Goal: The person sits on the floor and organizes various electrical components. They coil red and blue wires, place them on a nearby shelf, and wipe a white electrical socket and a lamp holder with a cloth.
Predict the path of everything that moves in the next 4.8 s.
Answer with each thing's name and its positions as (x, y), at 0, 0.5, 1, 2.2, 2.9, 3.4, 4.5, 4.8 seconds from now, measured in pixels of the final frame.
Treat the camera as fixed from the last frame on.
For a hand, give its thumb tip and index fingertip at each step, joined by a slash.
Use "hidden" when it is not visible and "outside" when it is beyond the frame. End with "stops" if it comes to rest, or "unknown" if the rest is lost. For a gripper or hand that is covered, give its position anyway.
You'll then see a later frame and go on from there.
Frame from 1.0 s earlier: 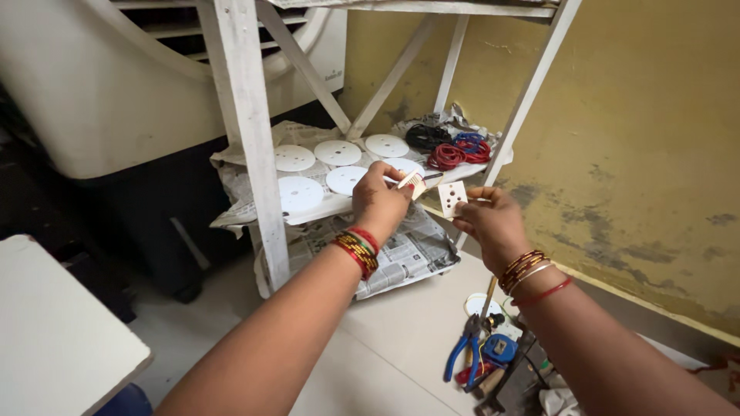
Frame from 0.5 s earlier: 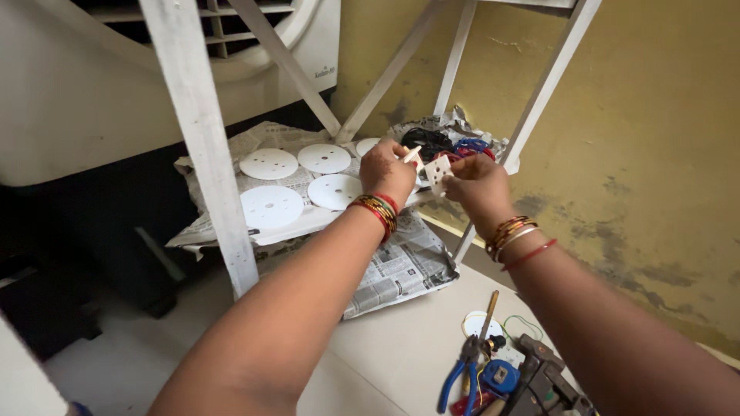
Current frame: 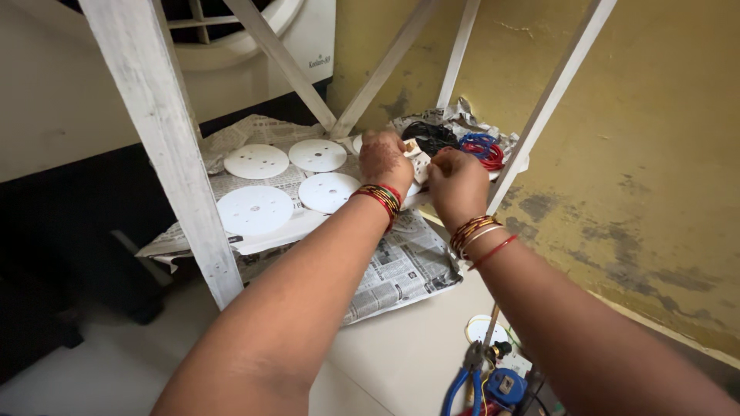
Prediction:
small white electrical switch: (410, 148) (418, 150) (423, 161) hidden hidden hidden hidden hidden
white five-pin socket: (421, 166) (432, 166) (444, 173) hidden hidden hidden hidden hidden
left hand: (401, 151)/(403, 148) (414, 157)/(411, 157) (500, 222)/(497, 201) outside outside outside outside/(596, 414) (605, 408)/(590, 399)
right hand: (431, 167)/(434, 163) (441, 190)/(442, 161) (520, 249)/(537, 218) outside outside outside outside outside

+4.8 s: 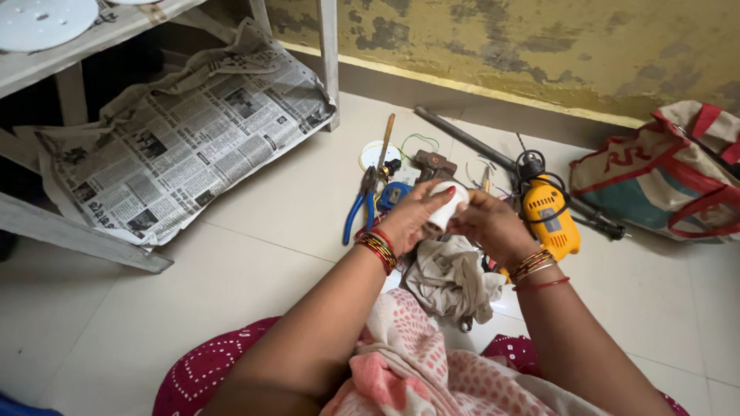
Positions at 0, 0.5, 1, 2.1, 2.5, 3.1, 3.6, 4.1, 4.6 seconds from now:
beige cleaning cloth: (451, 280) (443, 279) (467, 179) (465, 171) (470, 176) (466, 167) (496, 173) (507, 177) (473, 175)
white lamp holder: (446, 205) (418, 190) hidden hidden hidden (457, 159) (469, 168) (474, 167) (462, 180)
left hand: (449, 193)/(443, 189) (419, 178)/(418, 173) (463, 188)/(466, 181) (460, 183)/(467, 173) (457, 187)/(469, 176) (440, 161)/(453, 162) (450, 166)/(459, 166) (459, 165)/(468, 160) (457, 179)/(463, 168)
right hand: (462, 205)/(456, 203) (450, 275)/(444, 257) (480, 180)/(488, 178) (464, 193)/(470, 172) (471, 192)/(477, 180) (450, 208)/(454, 183) (489, 178)/(501, 158) (509, 169)/(506, 153) (472, 186)/(474, 167)

